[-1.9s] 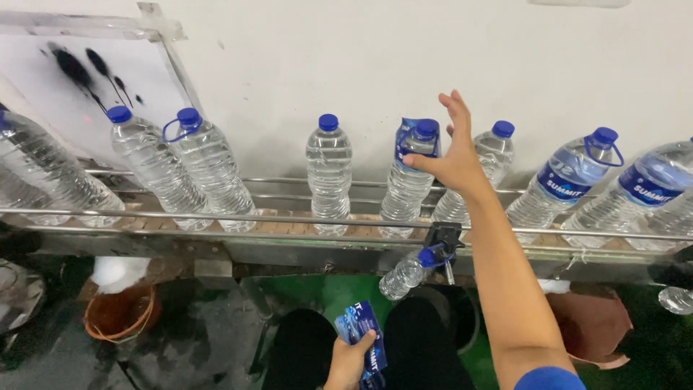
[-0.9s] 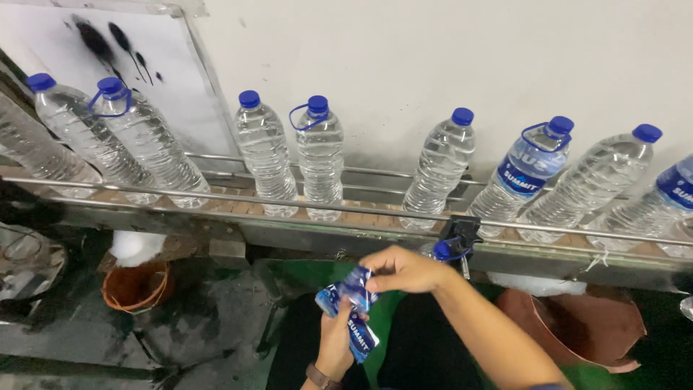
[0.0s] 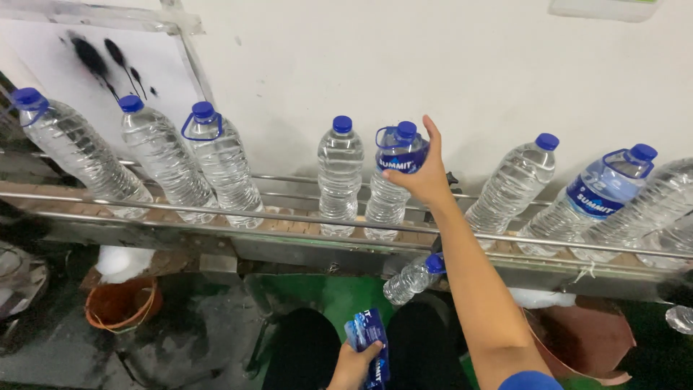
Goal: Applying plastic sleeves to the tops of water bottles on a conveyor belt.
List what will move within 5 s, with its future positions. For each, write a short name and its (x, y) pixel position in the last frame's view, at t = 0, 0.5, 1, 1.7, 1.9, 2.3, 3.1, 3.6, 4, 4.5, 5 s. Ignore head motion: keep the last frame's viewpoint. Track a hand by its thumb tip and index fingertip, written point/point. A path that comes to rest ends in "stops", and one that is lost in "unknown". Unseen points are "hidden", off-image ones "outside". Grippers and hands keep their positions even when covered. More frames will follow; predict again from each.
stack of blue plastic sleeves: (369, 344) (366, 343) (353, 345) (361, 348) (361, 347) (358, 345) (360, 347) stops
blue Summit sleeve: (402, 155) (564, 187) (564, 187) (564, 187) (564, 187) (564, 187) (564, 187) (564, 187) hidden hidden hidden
blue Summit sleeve: hidden hidden (371, 342) (382, 149) (397, 161) (444, 172) (595, 191) stops
blue Summit sleeve: hidden hidden hidden hidden hidden hidden (378, 312) (419, 135) (462, 153) (491, 174) (535, 181)
left hand: (380, 339)/(360, 333) (378, 331)/(372, 328) (369, 330)/(368, 331) (367, 340)/(362, 335) (366, 337)/(358, 336) (364, 336)/(356, 332) (365, 323)/(371, 327) (371, 328)/(371, 336) (367, 335)/(366, 333) stops
right hand: (383, 176)/(422, 120) (404, 250)/(439, 224) (365, 333)/(362, 331) (369, 154)/(377, 124) (392, 159)/(402, 114) (420, 185)/(476, 134) (368, 298)/(371, 301) (411, 146)/(414, 149) (469, 158)/(510, 105) (469, 193)/(539, 144) (372, 324)/(385, 301)

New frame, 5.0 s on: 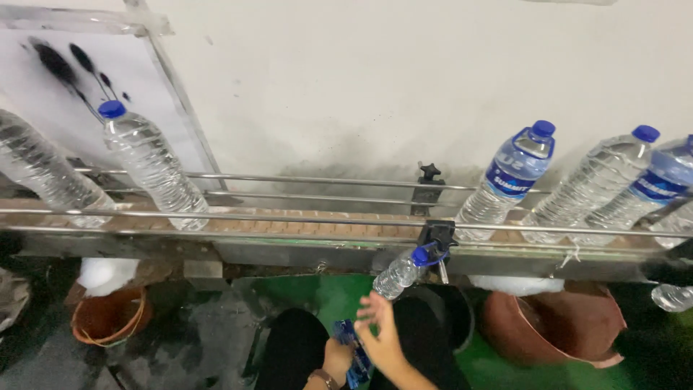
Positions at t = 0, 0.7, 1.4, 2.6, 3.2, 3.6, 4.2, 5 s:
stack of blue plastic sleeves: (352, 350) (350, 339) (346, 342) (342, 344) (370, 352) (390, 358) (348, 352) (353, 343)
blue Summit sleeve: hidden hidden hidden (366, 323) (395, 129) (368, 127) (427, 150) (501, 172)
left hand: (357, 336)/(358, 344) (356, 329)/(355, 329) (349, 319)/(353, 328) (353, 324)/(353, 329) unknown
right hand: (362, 322)/(375, 298) (347, 324)/(345, 324) (346, 323)/(344, 327) (364, 314)/(356, 308) (371, 156)/(374, 148) (356, 145)/(359, 115) (420, 175)/(458, 108) (400, 284)/(409, 263)

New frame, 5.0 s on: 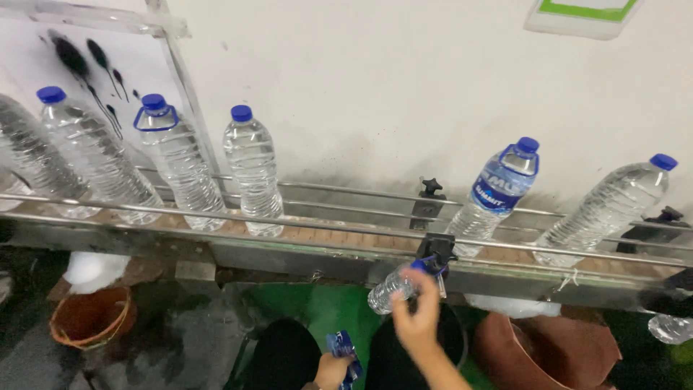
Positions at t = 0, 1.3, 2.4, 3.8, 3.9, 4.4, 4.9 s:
blue Summit sleeve: hidden (336, 112) (529, 187) stops
blue Summit sleeve: hidden hidden hidden (351, 156) (366, 170) (440, 176) (440, 176)
left hand: (355, 355)/(345, 356) (353, 344)/(357, 343) (346, 332)/(340, 333) (351, 341)/(341, 341) (350, 339)/(341, 340) (347, 344)/(344, 339) (348, 333)/(347, 337)
right hand: (398, 293)/(407, 272) (323, 134)/(332, 135) (379, 209)/(433, 172) (361, 175)/(402, 122) (366, 191)/(409, 146) (353, 313)/(369, 283) (348, 348)/(347, 352)

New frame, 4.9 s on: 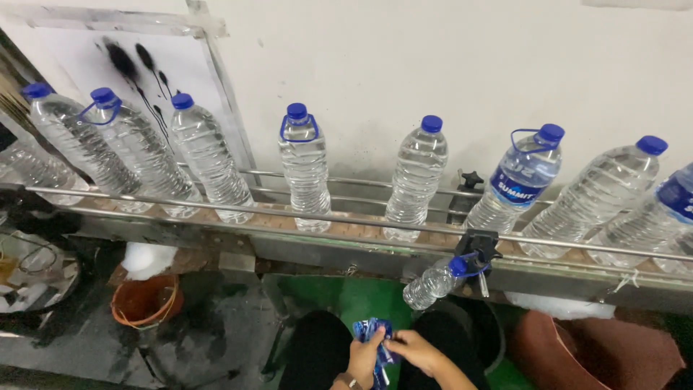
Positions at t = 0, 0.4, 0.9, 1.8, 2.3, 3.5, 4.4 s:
blue Summit sleeve: hidden (409, 209) (392, 142) (477, 173) stops
blue Summit sleeve: hidden hidden hidden hidden (386, 233) (474, 146) (557, 177)
left hand: (383, 327)/(382, 331) (383, 324)/(387, 334) (391, 336)/(382, 337) (385, 331)/(379, 329) (389, 324)/(391, 332) (392, 341)/(381, 339) (388, 344)/(384, 341)
right hand: (383, 341)/(381, 345) (391, 227)/(390, 222) (385, 157)/(409, 90) (436, 255)/(456, 236) (380, 243)/(382, 250) (449, 166)/(501, 112) (520, 190)/(591, 163)

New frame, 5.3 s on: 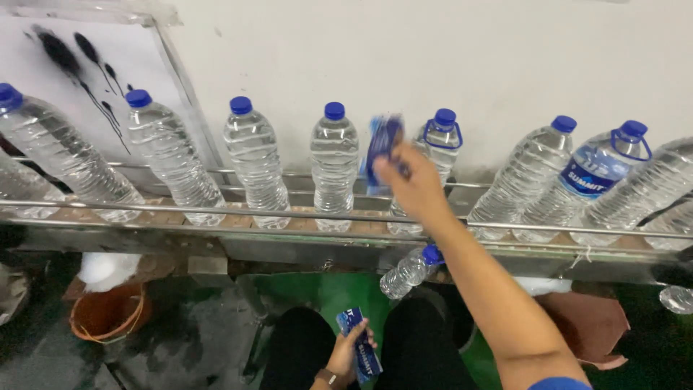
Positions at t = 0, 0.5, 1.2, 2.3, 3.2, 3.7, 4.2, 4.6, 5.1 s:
blue Summit sleeve: (383, 154) (376, 137) (686, 167) (686, 167) (686, 167) (686, 167) (686, 167) hidden hidden
blue Summit sleeve: hidden hidden hidden (404, 122) (555, 159) stops
blue Summit sleeve: hidden hidden hidden hidden hidden hidden (409, 177) (403, 134) (457, 160)
right hand: (379, 162)/(380, 167) (376, 137)/(401, 85) (398, 252)/(420, 229) (388, 143)/(408, 107) (447, 190)/(516, 154) (364, 315)/(368, 293) (389, 203)/(387, 194) (388, 163)/(386, 123) (430, 177)/(485, 128)

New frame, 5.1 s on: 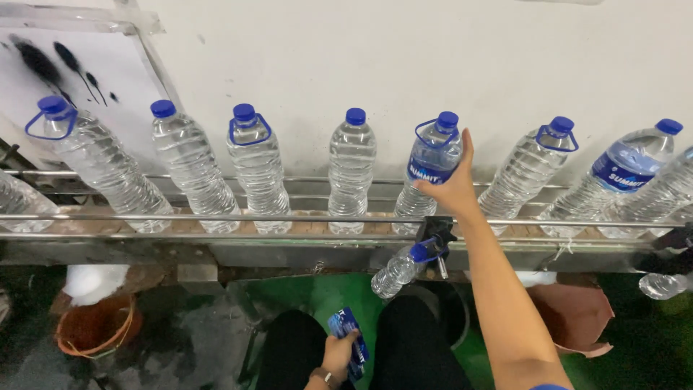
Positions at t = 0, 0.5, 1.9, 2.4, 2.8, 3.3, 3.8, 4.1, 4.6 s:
blue Summit sleeve: (433, 163) (637, 168) (637, 168) (637, 168) (637, 168) hidden hidden hidden hidden
blue Summit sleeve: hidden hidden (447, 162) (500, 163) stops
blue Summit sleeve: hidden hidden hidden hidden (412, 110) (426, 145) (479, 162) (516, 164) (516, 164)
left hand: (357, 328)/(351, 331) (351, 317)/(354, 317) (363, 330)/(358, 330) (346, 320)/(353, 323) (357, 327)/(361, 320) (362, 328)/(360, 328) (363, 331)/(356, 334) (360, 323)/(356, 326) (357, 327)/(361, 325)
right hand: (415, 179)/(466, 130) (351, 327)/(356, 327) (422, 188)/(471, 136) (354, 322)/(362, 327) (399, 124)/(423, 146) (439, 146)/(460, 92) (446, 181)/(508, 137) (397, 278)/(402, 266) (371, 176)/(369, 174)

